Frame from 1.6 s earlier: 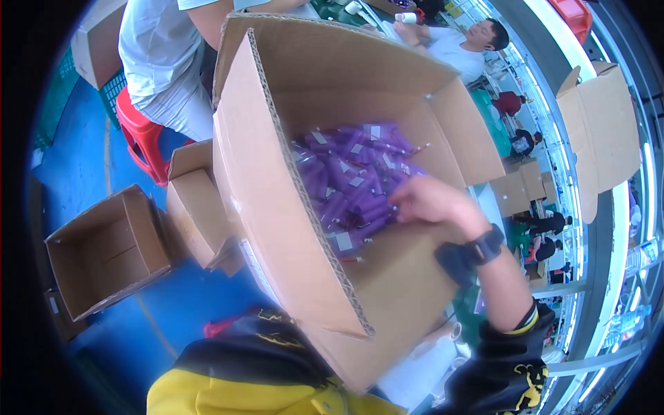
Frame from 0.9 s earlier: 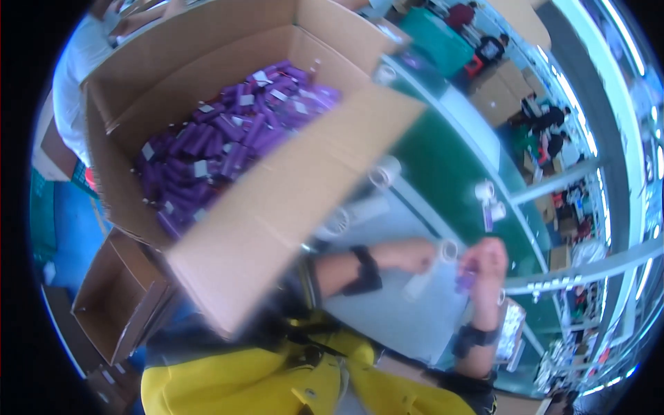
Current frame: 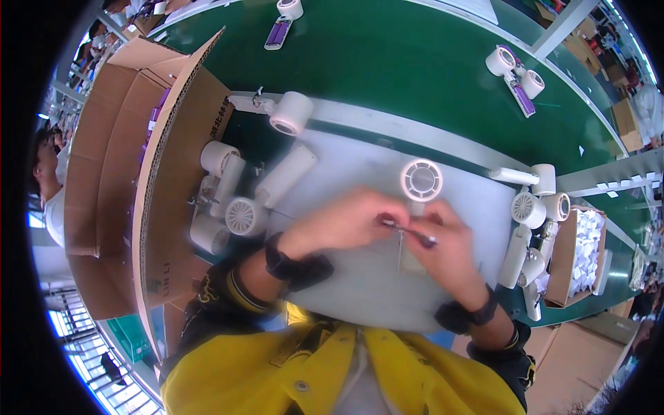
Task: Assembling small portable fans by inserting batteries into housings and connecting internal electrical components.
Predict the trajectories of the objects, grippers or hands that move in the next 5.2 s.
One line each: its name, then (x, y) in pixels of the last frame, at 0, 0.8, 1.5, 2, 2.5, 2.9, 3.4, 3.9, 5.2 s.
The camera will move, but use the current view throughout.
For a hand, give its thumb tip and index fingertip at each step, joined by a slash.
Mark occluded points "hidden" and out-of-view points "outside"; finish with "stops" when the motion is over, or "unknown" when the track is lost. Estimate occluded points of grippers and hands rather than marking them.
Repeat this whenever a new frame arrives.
purple battery pack: (426, 240) (429, 237) (431, 235) (431, 233) (433, 236) (433, 233) (429, 243) (429, 242) (442, 243)
left hand: (389, 236)/(405, 226) (399, 233)/(402, 225) (385, 221)/(403, 204) (386, 222)/(399, 205) (394, 222)/(406, 201) (394, 220)/(414, 198) (395, 219)/(410, 206) (402, 225)/(416, 206) (403, 216)/(424, 213)
right hand: (407, 236)/(413, 230) (407, 229)/(411, 218) (408, 229)/(406, 222) (409, 227)/(407, 220) (412, 226)/(410, 219) (412, 222)/(415, 199) (413, 222)/(421, 199) (415, 222)/(422, 210) (449, 246)/(455, 236)

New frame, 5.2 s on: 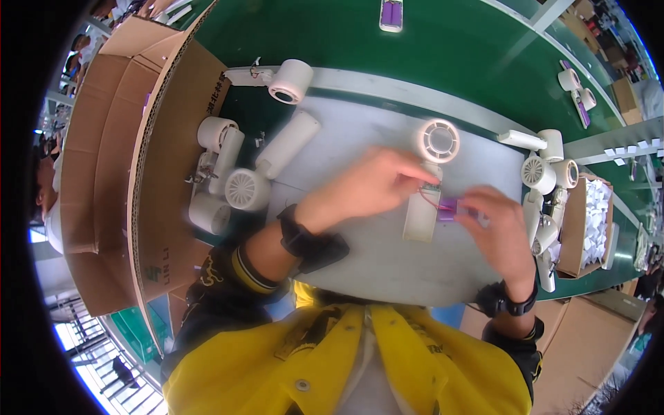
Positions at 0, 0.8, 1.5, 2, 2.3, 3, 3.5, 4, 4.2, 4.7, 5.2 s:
white portable fan housing: (431, 174) (439, 173) (440, 174) (434, 170) (432, 168) (418, 165) (421, 168) (422, 166) (425, 166) (432, 165) (455, 167)
purple battery pack: (454, 211) (458, 210) (458, 209) (458, 201) (457, 206) (441, 229) (415, 214) (416, 209) (418, 207) (425, 207) (445, 211)
small white adhesive backing paper: (464, 211) (457, 214) (452, 212) (525, 98) stops
left hand: (412, 184)/(433, 180) (421, 193)/(443, 180) (423, 193)/(445, 180) (415, 189)/(436, 176) (415, 186)/(435, 171) (406, 185)/(425, 167) (407, 182)/(430, 169) (403, 183)/(430, 170) (409, 189)/(433, 169) (420, 205)/(442, 173) (439, 195)/(461, 174)
right hand: (460, 214)/(466, 204) (470, 224)/(471, 215) (473, 224)/(471, 214) (524, 157)/(533, 135) (452, 221)/(448, 187) (444, 263)/(432, 195) (417, 240)/(419, 195) (418, 237)/(423, 209) (417, 234)/(426, 199) (422, 208)/(433, 185) (444, 223)/(444, 190)

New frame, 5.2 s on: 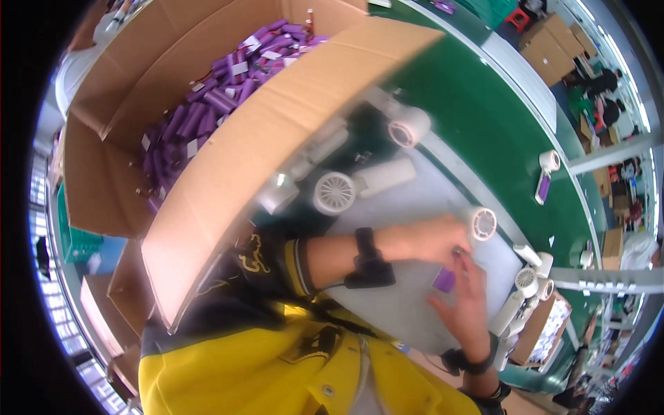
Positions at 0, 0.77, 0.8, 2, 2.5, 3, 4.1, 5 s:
white portable fan housing: (464, 247) (494, 129) (493, 123) hidden hidden (561, 174) stops
purple battery pack: (447, 277) hidden hidden hidden hidden (558, 186) stops
white portable fan housing: (395, 113) hidden hidden hidden hidden (465, 237) (432, 237) (434, 235)
purple battery pack: hidden hidden hidden (336, 70) (548, 83) (504, 244) (437, 261) hidden
left hand: (450, 263)/(472, 255) (489, 233)/(488, 234) (494, 235)/(490, 235) (492, 219)/(500, 198) (483, 252)/(501, 230) (445, 245)/(452, 240) (416, 239)/(431, 235) (421, 242)/(430, 240)
right hand: (442, 286)/(456, 261) (458, 138)/(472, 93) (474, 139)/(493, 96) (342, 74)/(321, 61) (564, 86)/(556, 74) (489, 239)/(499, 230) (425, 251)/(437, 237) (447, 244)/(451, 234)

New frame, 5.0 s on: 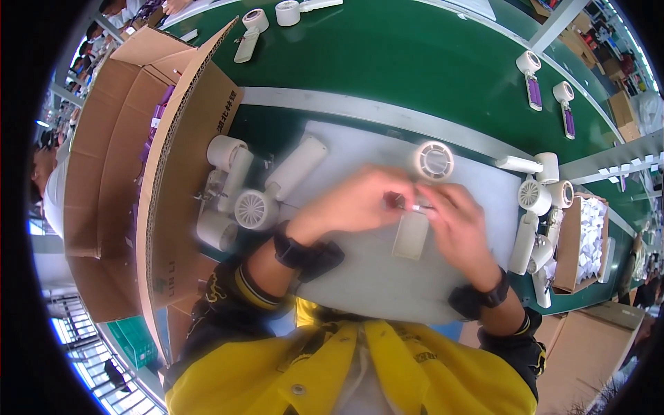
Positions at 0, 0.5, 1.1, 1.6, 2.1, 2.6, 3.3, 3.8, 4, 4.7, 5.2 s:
purple battery pack: hidden hidden (445, 221) (442, 219) (444, 219) (445, 216) (441, 216) (445, 214) (445, 213) (453, 211) (448, 218)
left hand: (401, 212)/(408, 207) (412, 213)/(409, 207) (408, 206)/(412, 203) (402, 209)/(412, 202) (398, 212)/(413, 190) (400, 209)/(406, 186) (403, 206)/(424, 186) (402, 203)/(418, 187) (403, 204)/(418, 190) (415, 209)/(424, 184) (415, 211)/(422, 188)
right hand: (428, 204)/(427, 192) (425, 213)/(427, 206) (416, 212)/(422, 208) (416, 211)/(413, 201) (416, 212)/(414, 204) (418, 207)/(416, 199) (417, 204)/(428, 185) (419, 205)/(427, 182) (420, 205)/(424, 183) (429, 200)/(432, 186) (429, 208)/(431, 197)

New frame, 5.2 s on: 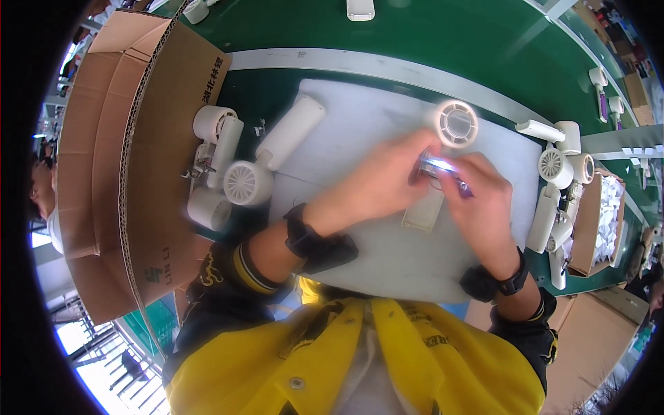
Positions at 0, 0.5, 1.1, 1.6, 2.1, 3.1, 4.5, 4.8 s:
white portable fan housing: (441, 159) (445, 161) (445, 160) (448, 160) (450, 157) (452, 157) (430, 147) (429, 150)
left hand: (427, 179)/(434, 153) (428, 180)/(436, 155) (433, 187)/(437, 157) (440, 186)/(442, 154) (432, 167)/(450, 152) (433, 166)/(450, 157) (423, 161)/(441, 152) (413, 170)/(441, 155)
right hand: (442, 176)/(444, 164) (445, 181)/(449, 170) (446, 181)/(448, 161) (454, 178)/(454, 158) (456, 174)/(457, 155) (462, 172)/(463, 156) (471, 182)/(470, 164) (472, 191)/(476, 177)

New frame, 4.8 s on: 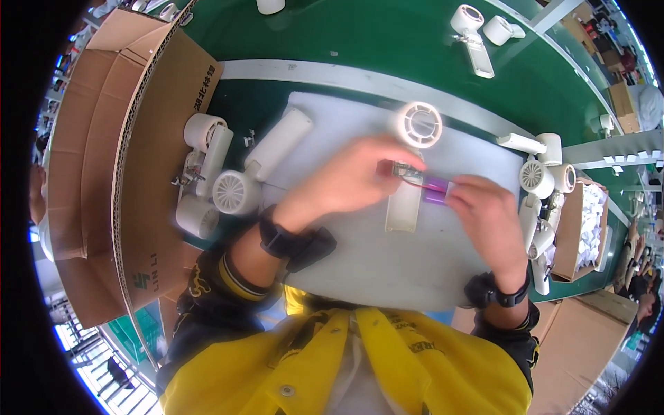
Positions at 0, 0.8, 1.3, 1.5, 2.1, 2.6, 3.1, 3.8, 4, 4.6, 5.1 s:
white portable fan housing: (412, 162) (418, 160) (425, 164) (422, 163) (425, 171) (446, 167) (445, 183) (434, 161) (428, 157) (420, 158) (418, 159)
purple battery pack: (441, 192) (441, 194) (443, 196) (446, 192) (446, 192) (446, 192) (446, 192) (461, 188) (457, 219) (449, 225) (420, 212)
white portable fan housing: (472, 37) (472, 37) (472, 37) (472, 37) (526, 30) (515, 20) (305, 95) (274, 110) stops
white portable fan housing: (502, 30) (502, 30) (502, 30) (502, 30) (508, 40) (511, 45) (458, 43) (287, 80) stops
small white adhesive backing paper: (451, 191) (442, 198) (426, 205) (446, 78) (412, 38) stops
left hand: (396, 181)/(423, 167) (403, 179)/(428, 166) (413, 180)/(436, 168) (410, 181)/(434, 169) (415, 187)/(439, 176) (434, 184)/(458, 175) (445, 178)/(466, 163) (423, 176)/(447, 166) (418, 175)/(442, 161) (412, 188)/(431, 166) (410, 183)/(432, 164)
right hand: (455, 200)/(458, 187) (456, 206)/(458, 198) (480, 192)/(482, 182) (480, 94)/(487, 88) (525, 49)/(538, 46) (516, 46)/(515, 28) (336, 109)/(312, 79) (453, 201)/(455, 168) (454, 219)/(450, 177) (447, 264)/(438, 188) (424, 241)/(422, 191)

